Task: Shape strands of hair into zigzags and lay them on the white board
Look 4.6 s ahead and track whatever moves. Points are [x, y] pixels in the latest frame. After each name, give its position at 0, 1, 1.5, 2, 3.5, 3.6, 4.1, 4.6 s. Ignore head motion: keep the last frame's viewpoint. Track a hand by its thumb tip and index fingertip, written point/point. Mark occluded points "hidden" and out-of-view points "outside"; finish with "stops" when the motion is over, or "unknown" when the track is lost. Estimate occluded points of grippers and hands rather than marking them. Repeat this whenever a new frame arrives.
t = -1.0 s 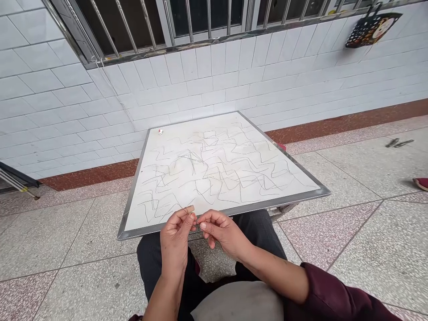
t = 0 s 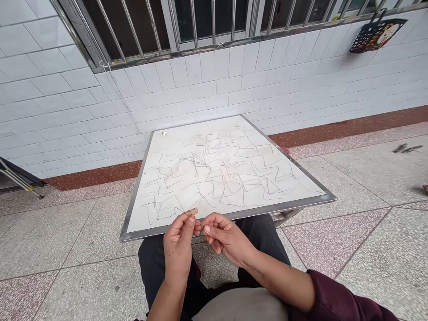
thin hair strand: [199, 224] [203, 225] [204, 224] [204, 222] [209, 225] [210, 224] [209, 226] [212, 228]
left hand: [193, 217]/[194, 211] [203, 223]/[207, 219] [203, 220]/[206, 215] [205, 223]/[209, 221] [209, 225]/[202, 208] [210, 224]/[201, 206] [207, 226]/[201, 208] [208, 229]/[202, 210]
right hand: [204, 228]/[204, 227] [207, 236]/[205, 242] [211, 233]/[207, 237] unknown

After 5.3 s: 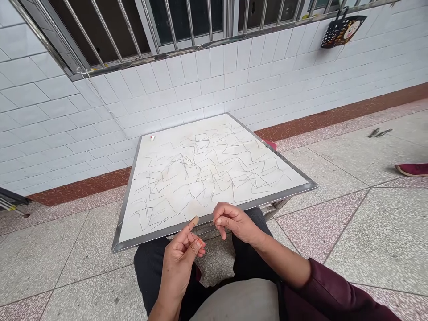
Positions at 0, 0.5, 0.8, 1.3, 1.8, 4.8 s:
thin hair strand: [206, 232] [206, 233] [203, 236] [197, 236] [192, 240] [184, 165]
left hand: [201, 237]/[196, 218] [201, 239]/[197, 218] [200, 237]/[194, 217] [193, 235]/[188, 217] [195, 234]/[182, 216] unknown
right hand: [215, 220]/[218, 223] [216, 223]/[216, 225] [210, 230]/[208, 232] [225, 200]/[225, 207] [197, 235]/[194, 235] [187, 162]/[187, 163]

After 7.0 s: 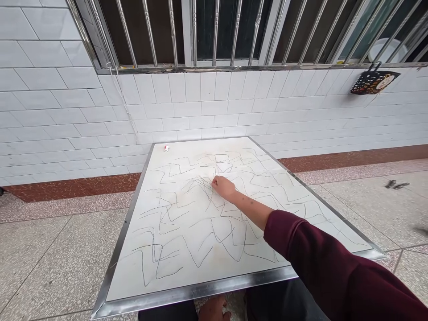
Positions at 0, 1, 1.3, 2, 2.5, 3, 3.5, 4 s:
thin hair strand: hidden [212, 183] [215, 180] [239, 202] [274, 288] outside outside outside
right hand: [214, 184]/[214, 186] [212, 185]/[215, 184] [216, 176]/[216, 177] [249, 201]/[240, 201] [293, 291]/[272, 284] outside outside [298, 313]/[291, 318]

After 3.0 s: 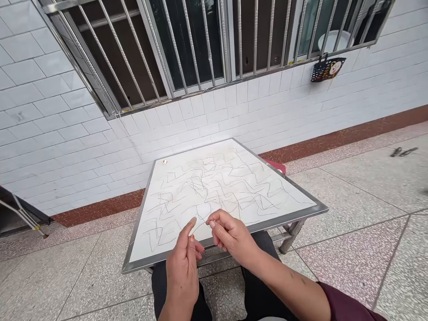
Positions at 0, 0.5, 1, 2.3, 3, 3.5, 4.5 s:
thin hair strand: [202, 225] [203, 229] [202, 229] [206, 227] [201, 238] [200, 242] [201, 231]
left hand: [194, 235]/[194, 222] [191, 242]/[192, 224] [190, 239]/[189, 222] [194, 237]/[196, 222] [192, 241]/[193, 222] [190, 251]/[194, 229] [196, 231]/[199, 222]
right hand: [210, 223]/[208, 227] [209, 228]/[208, 232] [209, 225]/[209, 230] [214, 223]/[210, 224] [211, 231]/[209, 237] [210, 232]/[208, 236] [205, 237]/[200, 227]

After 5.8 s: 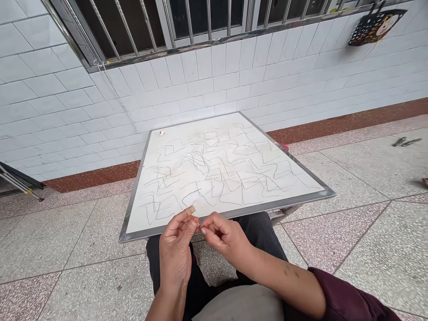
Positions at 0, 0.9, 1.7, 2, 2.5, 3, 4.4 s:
thin hair strand: [199, 225] [195, 230] [195, 233] [197, 232] [199, 228] [200, 229] [210, 231]
left hand: [195, 219]/[191, 210] [189, 221]/[185, 212] [191, 223]/[185, 213] [197, 226]/[192, 216] [197, 224]/[193, 214] [197, 224]/[194, 213] [204, 232]/[200, 212]
right hand: [203, 231]/[203, 233] [202, 235]/[195, 238] [201, 238]/[194, 241] [206, 240]/[202, 246] [206, 233]/[206, 238] [203, 237]/[208, 238] [213, 217]/[214, 225]

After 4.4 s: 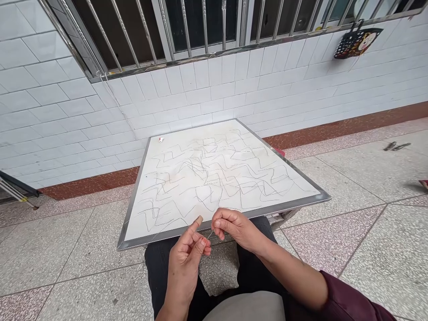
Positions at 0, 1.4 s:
thin hair strand: [209, 235] [200, 246]
left hand: [203, 237]/[199, 217] [207, 243]/[187, 221]
right hand: [212, 221]/[213, 229] [203, 244]/[203, 245]

